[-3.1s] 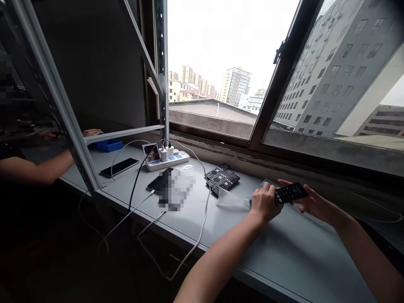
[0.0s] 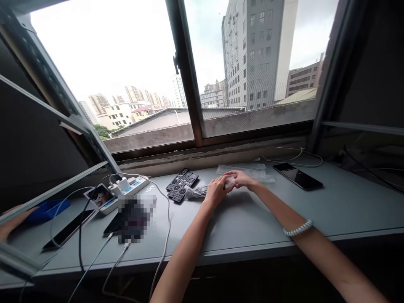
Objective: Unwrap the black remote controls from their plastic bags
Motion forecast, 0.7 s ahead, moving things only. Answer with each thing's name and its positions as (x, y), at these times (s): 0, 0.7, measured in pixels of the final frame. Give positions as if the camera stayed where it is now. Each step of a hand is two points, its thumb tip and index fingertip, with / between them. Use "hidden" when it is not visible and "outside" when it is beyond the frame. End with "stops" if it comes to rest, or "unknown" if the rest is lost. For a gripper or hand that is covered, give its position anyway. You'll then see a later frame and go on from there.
black remote control: (205, 191) (211, 186)
clear plastic bag: (207, 189) (217, 181)
left hand: (233, 186)/(231, 177) (224, 184)/(220, 177)
right hand: (230, 185)/(226, 177) (233, 166)/(237, 166)

